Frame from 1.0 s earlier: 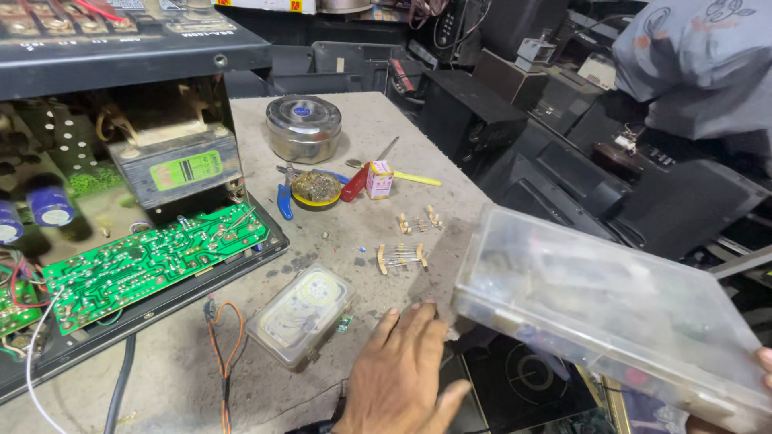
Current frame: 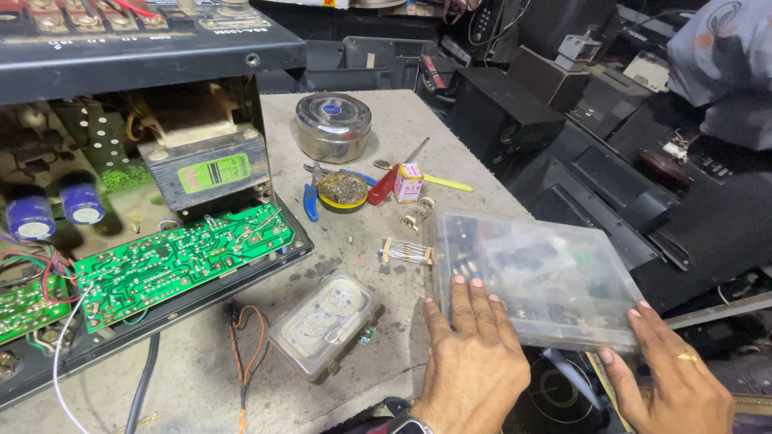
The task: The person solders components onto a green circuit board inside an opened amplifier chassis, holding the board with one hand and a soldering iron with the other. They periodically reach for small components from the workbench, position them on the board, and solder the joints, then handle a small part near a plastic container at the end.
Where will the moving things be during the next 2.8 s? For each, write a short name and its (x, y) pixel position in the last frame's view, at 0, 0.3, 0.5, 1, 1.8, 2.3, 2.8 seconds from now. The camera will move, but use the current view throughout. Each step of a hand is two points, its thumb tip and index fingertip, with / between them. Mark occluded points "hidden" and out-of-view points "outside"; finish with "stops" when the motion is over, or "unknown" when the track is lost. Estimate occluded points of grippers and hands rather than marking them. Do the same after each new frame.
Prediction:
large translucent plastic organizer box: (533, 278) (537, 280) (534, 279) (538, 279) (527, 263) stops
tiny electronic component: (385, 255) (385, 255) (385, 255) (385, 255) hidden hidden (396, 238)
left hand: (498, 349)/(490, 296) (502, 345)/(489, 295) (509, 343)/(489, 295) (486, 335)/(479, 296) (348, 242)/(352, 240) (360, 245)/(363, 245) (386, 237)/(397, 209)
right hand: (606, 351)/(634, 316) (607, 355)/(627, 316) (605, 356)/(616, 314) (603, 357)/(612, 309) (545, 325)/(585, 283) (443, 331)/(456, 312) (404, 249)/(414, 224)

